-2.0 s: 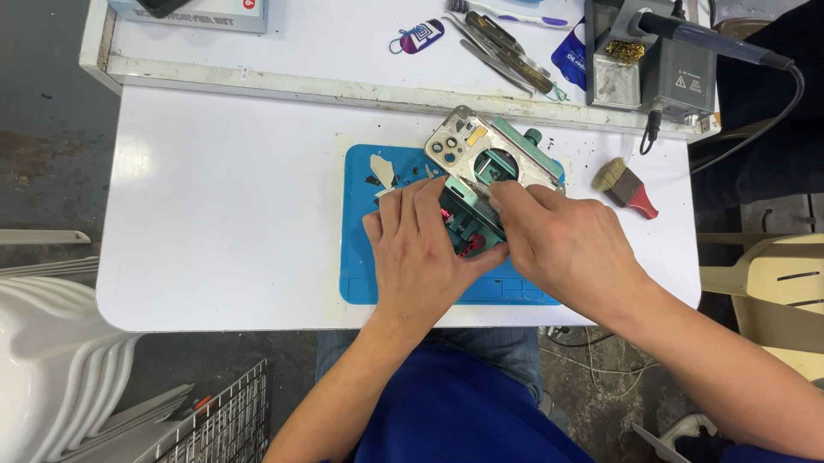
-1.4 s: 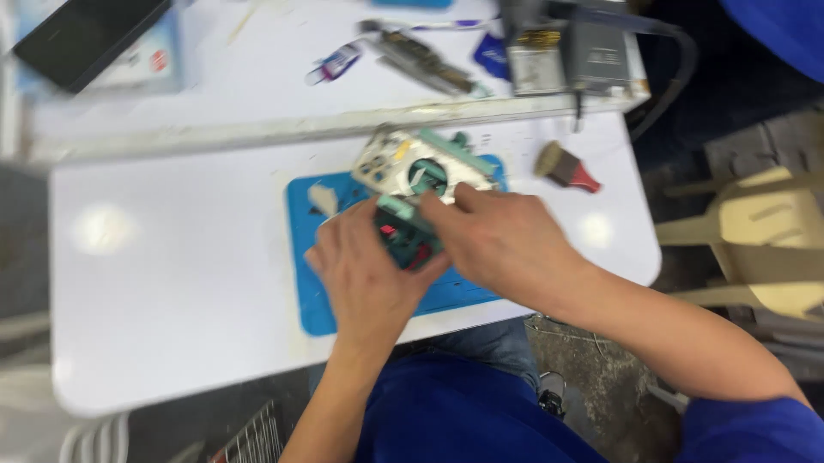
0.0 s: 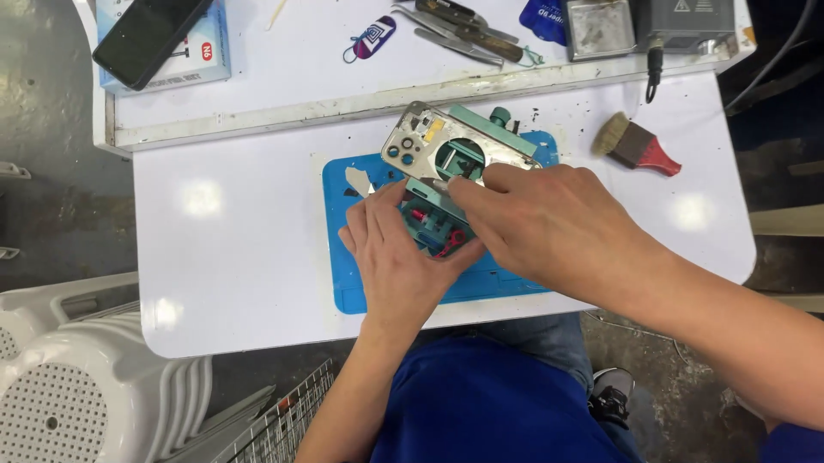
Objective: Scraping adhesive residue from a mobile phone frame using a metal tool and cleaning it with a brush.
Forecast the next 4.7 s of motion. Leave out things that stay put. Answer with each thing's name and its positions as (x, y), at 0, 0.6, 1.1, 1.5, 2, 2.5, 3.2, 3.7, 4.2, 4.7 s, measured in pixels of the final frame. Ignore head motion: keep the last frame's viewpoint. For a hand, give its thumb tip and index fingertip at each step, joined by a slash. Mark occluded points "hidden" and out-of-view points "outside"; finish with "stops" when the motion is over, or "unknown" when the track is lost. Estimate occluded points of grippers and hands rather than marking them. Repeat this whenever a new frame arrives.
left hand: (490, 234)/(403, 191) (478, 225)/(402, 187) (486, 230)/(399, 189) (483, 228)/(400, 187) (484, 228)/(400, 186) (487, 231)/(400, 186) (476, 223)/(400, 184) (480, 229)/(398, 183) stops
right hand: (481, 206)/(483, 205) (498, 219)/(459, 194) (487, 248)/(459, 194) (472, 201)/(460, 187) (495, 211)/(460, 188) (497, 211)/(462, 188) (489, 211)/(450, 189) (498, 205)/(482, 206) (484, 204)/(460, 185) (501, 213)/(458, 187)

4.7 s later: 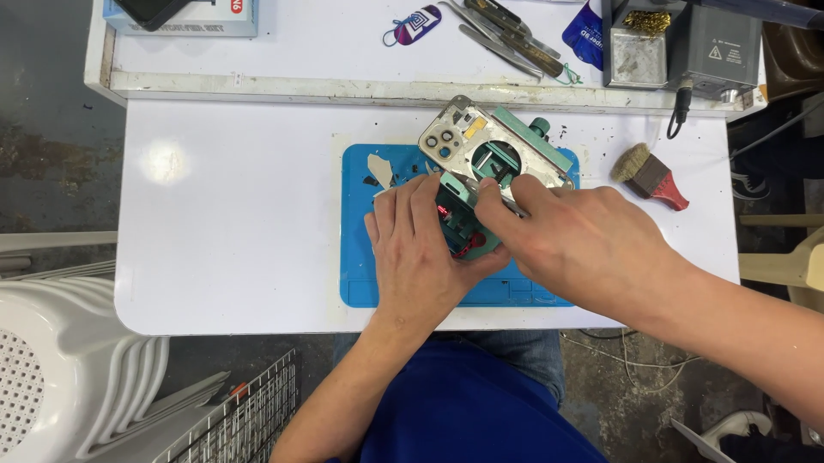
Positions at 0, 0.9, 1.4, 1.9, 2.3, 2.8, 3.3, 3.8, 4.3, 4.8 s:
metal scraper knife: (474, 184) (484, 176) (479, 170) (485, 185) (479, 179) (489, 183) (486, 175) (487, 150) (505, 161) (491, 178)
right hand: (535, 224)/(499, 191) (523, 192)/(511, 191) (536, 176)/(536, 186) (530, 204)/(495, 179) (527, 198)/(514, 197) (522, 201)/(506, 185) (520, 186)/(518, 185) (518, 143)/(504, 152) (532, 161)/(529, 159) (520, 180)/(522, 186)

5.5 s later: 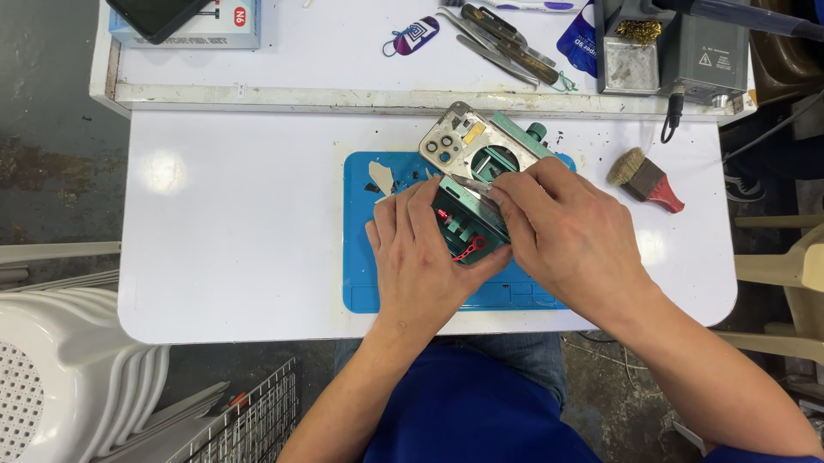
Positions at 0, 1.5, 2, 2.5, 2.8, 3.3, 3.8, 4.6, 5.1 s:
metal scraper knife: (478, 185) (485, 173) (474, 179) (605, 199) (601, 210) (507, 179) (533, 225) (503, 220) (493, 229)
silver phone frame: (489, 161) (486, 162) (486, 159) (500, 170) (500, 170) (499, 171) (497, 183) stops
green phone clamp with red lever: (469, 223) (469, 224) (468, 224) (475, 223) (475, 223) (472, 224) (487, 238) (479, 237) (476, 237)
left hand: (516, 241)/(434, 184) (522, 248)/(432, 184) (517, 243)/(436, 185) (458, 231)/(435, 210) (422, 190)/(399, 163) (454, 224)/(482, 104) (475, 245)/(460, 113) (452, 237)/(445, 130) (453, 237)/(440, 133)
right hand: (509, 194)/(502, 188) (512, 178)/(507, 170) (499, 184)/(491, 181) (582, 189)/(583, 183) (591, 212)/(583, 191) (521, 193)/(529, 192) (539, 237)/(532, 221) (524, 238)/(517, 226) (520, 258)/(510, 244)

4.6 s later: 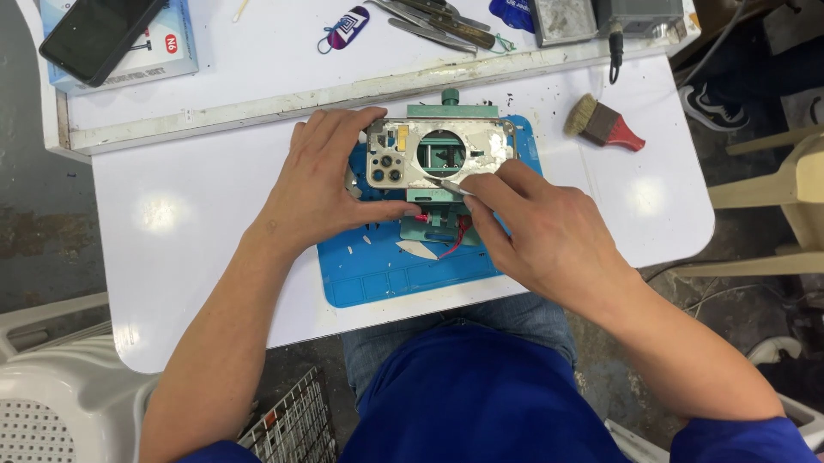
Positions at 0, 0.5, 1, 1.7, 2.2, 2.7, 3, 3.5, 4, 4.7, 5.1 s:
metal scraper knife: (453, 188) (446, 199) (447, 204) (439, 203) (440, 200) (439, 204) (438, 200) (439, 199) stops
left hand: (414, 215)/(383, 112) (415, 215)/(381, 117) (416, 225)/(372, 137) (416, 227)/(382, 132) stops
right hand: (477, 201)/(467, 191) (477, 222)/(466, 210) (482, 235)/(462, 208) (473, 226)/(457, 211) (483, 231)/(454, 202) (475, 228)/(459, 212) (474, 223)/(459, 205) (474, 217)/(458, 203) (490, 216)/(459, 200) (498, 218)/(463, 198) (484, 218)/(462, 198)

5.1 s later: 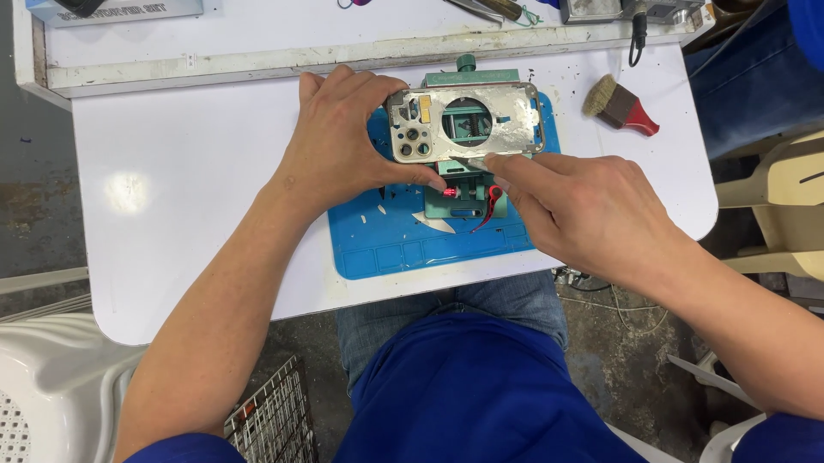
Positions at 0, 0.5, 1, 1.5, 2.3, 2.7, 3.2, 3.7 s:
metal scraper knife: (475, 162) (472, 160) (470, 161) (470, 162) (492, 158) (488, 161) stops
right hand: (515, 184)/(493, 162) (517, 178)/(498, 168) (525, 190)/(491, 160) (539, 192)/(489, 160) (528, 181)/(512, 159) (532, 180)/(509, 161) (522, 182)/(506, 160) (532, 185)/(504, 162)

